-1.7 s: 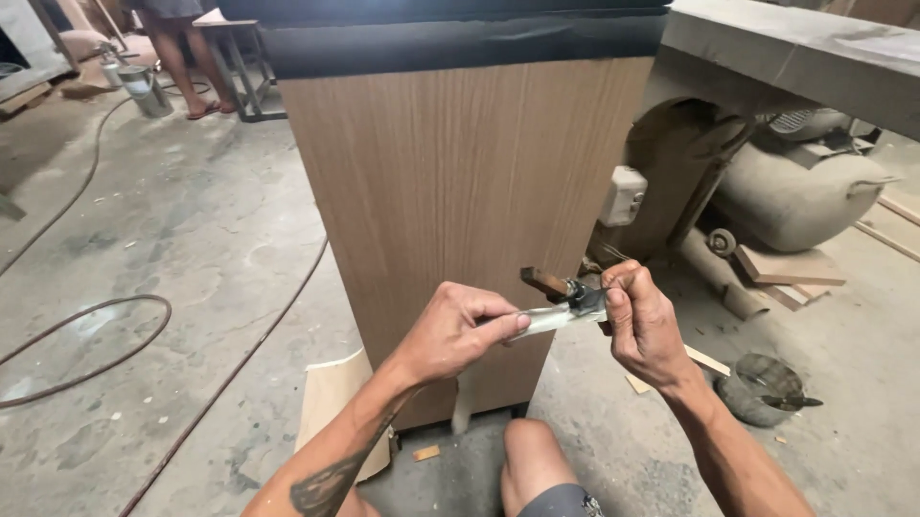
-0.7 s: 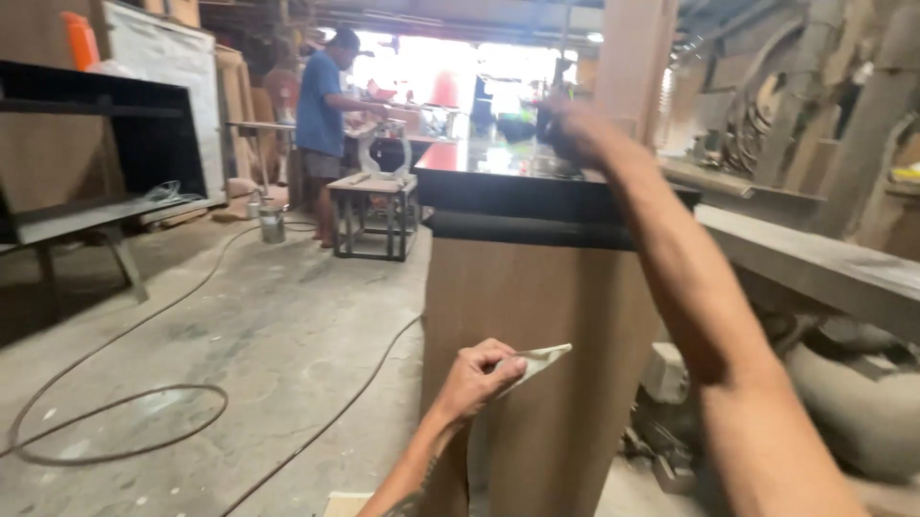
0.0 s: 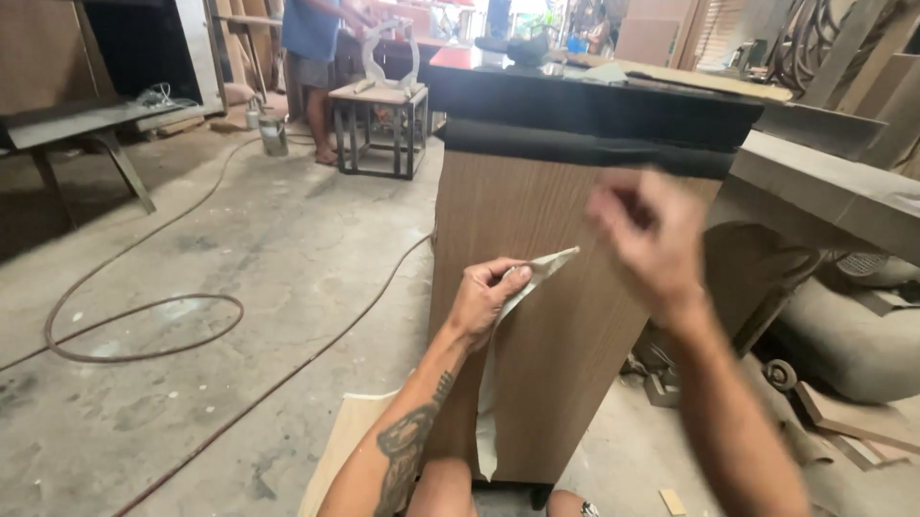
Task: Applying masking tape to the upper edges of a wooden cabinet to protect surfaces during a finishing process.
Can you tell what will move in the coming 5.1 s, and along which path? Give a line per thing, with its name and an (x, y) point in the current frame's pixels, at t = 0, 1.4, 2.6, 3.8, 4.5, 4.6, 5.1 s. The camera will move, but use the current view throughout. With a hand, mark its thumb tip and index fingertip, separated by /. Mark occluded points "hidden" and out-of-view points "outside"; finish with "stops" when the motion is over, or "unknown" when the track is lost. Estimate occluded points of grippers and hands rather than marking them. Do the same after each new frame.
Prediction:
strip of masking tape: (487, 359) (528, 356) (558, 296) (602, 92) (588, 105) (587, 103) (586, 113)
left hand: (537, 271)/(540, 268) (553, 254)/(557, 261) (491, 201)/(485, 187) (405, 61)/(405, 74) (415, 91)/(415, 98) (418, 93)/(419, 101) (414, 95)/(405, 99)
right hand: (580, 195)/(590, 182) (564, 273)/(573, 252) (563, 301)/(551, 287) (796, 112)/(787, 107) (760, 116)/(754, 122) (763, 114)/(755, 120) (747, 122)/(752, 127)

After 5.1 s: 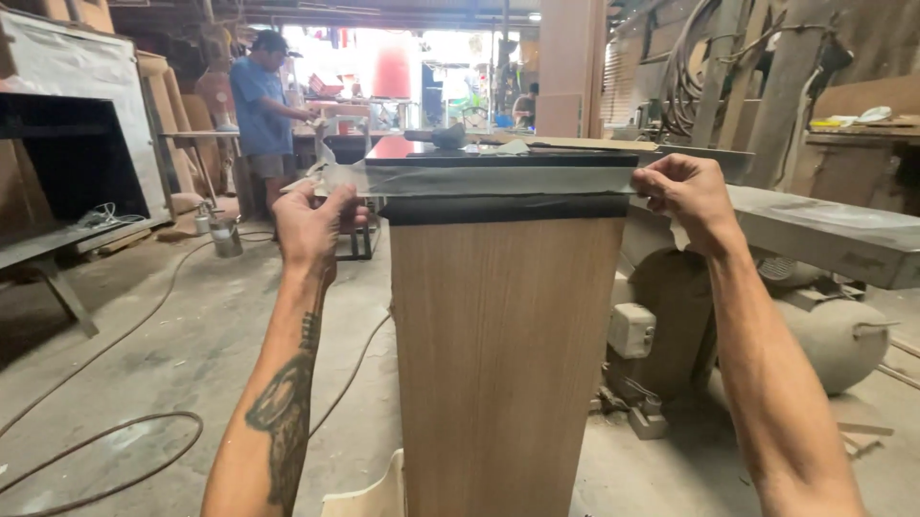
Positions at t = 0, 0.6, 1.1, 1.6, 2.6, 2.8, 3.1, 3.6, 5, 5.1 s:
strip of masking tape: (503, 181) (505, 175) (485, 286) (508, 270) (520, 174) (518, 172) (515, 174) (517, 175) (518, 182) (512, 182)
left hand: (353, 186)/(346, 191) (342, 180)/(333, 184) (460, 148)/(460, 152) (502, 309)/(509, 306) (371, 186)/(369, 184) (373, 182)/(369, 184) (376, 187)/(370, 191) (376, 185)/(372, 187) stops
right hand: (632, 171)/(638, 174) (638, 174)/(644, 162) (564, 219)/(570, 162) (575, 144)/(596, 133) (676, 158)/(692, 162) (684, 156)/(702, 160) (682, 157)/(690, 165) (686, 156)/(696, 162) (682, 169)/(691, 172) (677, 172)/(686, 174)

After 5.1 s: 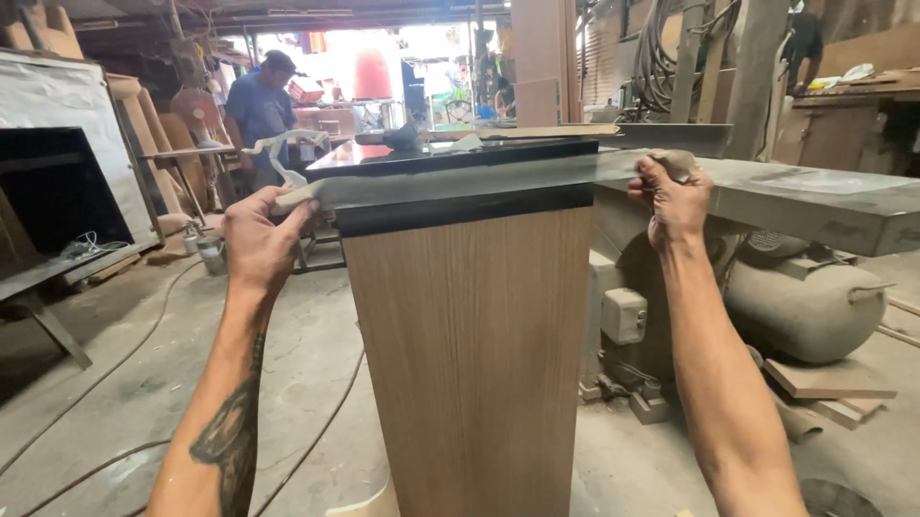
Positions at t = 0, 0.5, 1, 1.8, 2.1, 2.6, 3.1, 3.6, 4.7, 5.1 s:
strip of masking tape: (467, 181) (467, 180) (468, 180) (466, 180) (469, 179) (468, 181) (467, 177) (461, 173) (447, 157) (440, 159)
left hand: (320, 203)/(314, 194) (318, 202)/(313, 194) (321, 204)/(315, 199) (315, 203)/(312, 198) (318, 199)/(312, 197) (315, 202)/(313, 200) (313, 201)/(309, 201) (306, 185)/(301, 180) (302, 144)/(303, 142) (297, 145)/(301, 146)
right hand: (641, 154)/(651, 155) (638, 150)/(646, 153) (635, 157)/(652, 146) (591, 162)/(604, 154) (592, 163)/(604, 156) (595, 162)/(605, 157) (591, 167)/(608, 165) (588, 162)/(606, 161) (556, 246)/(560, 243) (532, 213)/(548, 181)

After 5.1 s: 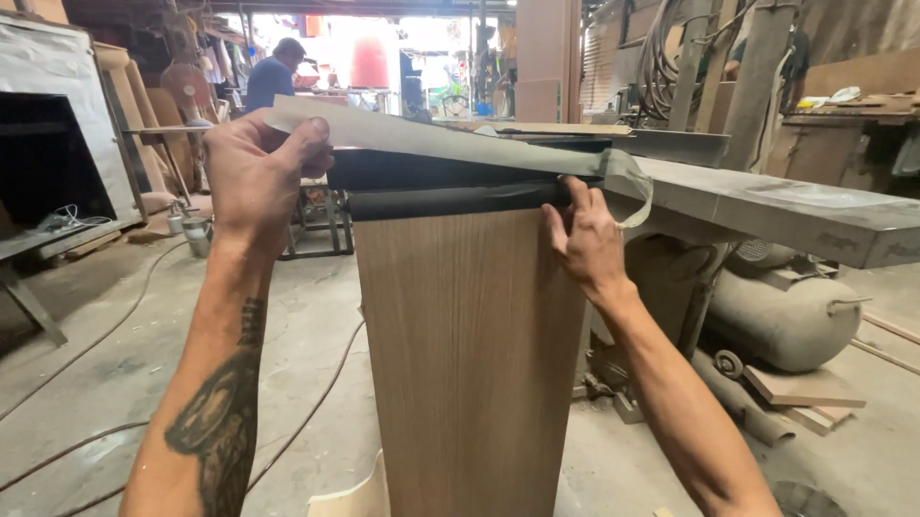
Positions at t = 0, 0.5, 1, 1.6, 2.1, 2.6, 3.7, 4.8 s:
strip of masking tape: (467, 148) (466, 150) (471, 147) (471, 162) (471, 161) (468, 160) (470, 167) (471, 169)
left hand: (326, 123)/(327, 125) (323, 136)/(327, 135) (324, 125)/(325, 125) (324, 160)/(325, 163) (320, 153)/(322, 157) (320, 153)/(321, 159) (313, 172)/(312, 170) (315, 176)/(314, 177)
right hand: (544, 209)/(562, 179) (557, 213)/(561, 181) (599, 195)/(600, 187) (586, 179)/(604, 187) (533, 211)/(541, 183) (523, 215)/(530, 185) (583, 166)/(632, 127) (549, 174)/(595, 128)

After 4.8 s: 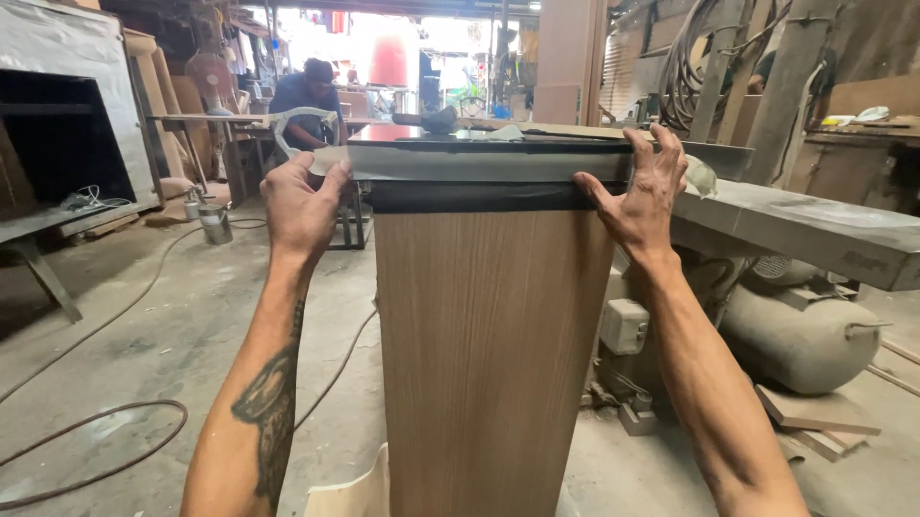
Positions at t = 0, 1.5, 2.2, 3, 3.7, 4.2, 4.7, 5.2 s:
strip of masking tape: (496, 167) (476, 166) (472, 167) (517, 168) (517, 166) (506, 165) stops
left hand: (340, 166)/(339, 167) (347, 167)/(347, 176) (343, 166)/(341, 172) (374, 177)/(314, 137) (506, 226)/(520, 180) (565, 210)/(582, 184) (604, 173)/(606, 170) (625, 170)/(625, 167)
right hand: (575, 175)/(625, 130) (511, 176)/(549, 121) (488, 174)/(520, 117) (396, 177)/(429, 106) (627, 170)/(660, 133) (676, 159)/(686, 159) (701, 184)/(721, 174) (709, 223)/(730, 214)

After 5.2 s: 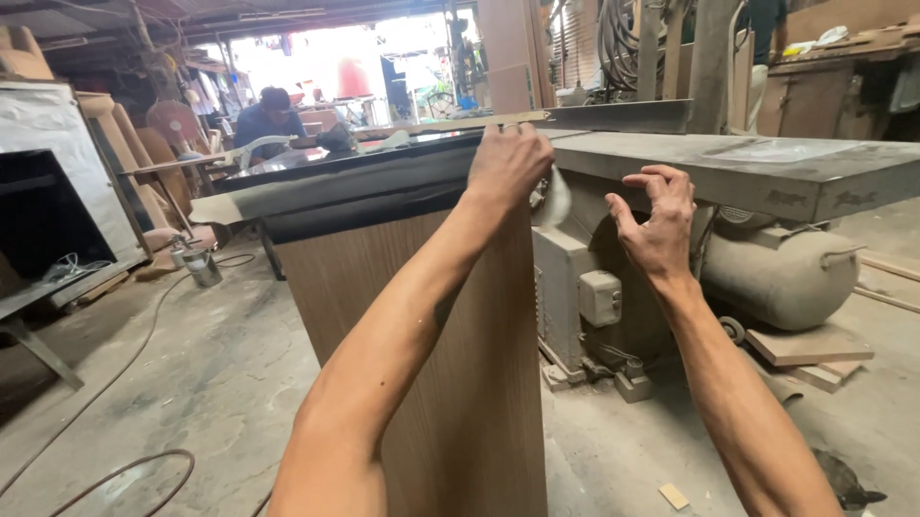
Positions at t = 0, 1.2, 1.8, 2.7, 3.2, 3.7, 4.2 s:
left hand: (526, 156)/(527, 153) (368, 180)/(366, 178) (505, 153)/(505, 151) (348, 173)/(345, 173) (205, 206)/(210, 221) (388, 223)/(396, 176) (394, 226)/(399, 176)
right hand: (610, 195)/(627, 183) (587, 209)/(599, 197) (607, 225)/(622, 214) (617, 219)/(627, 210) (585, 217)/(596, 202) (540, 149)/(554, 138) (541, 141)/(546, 146)

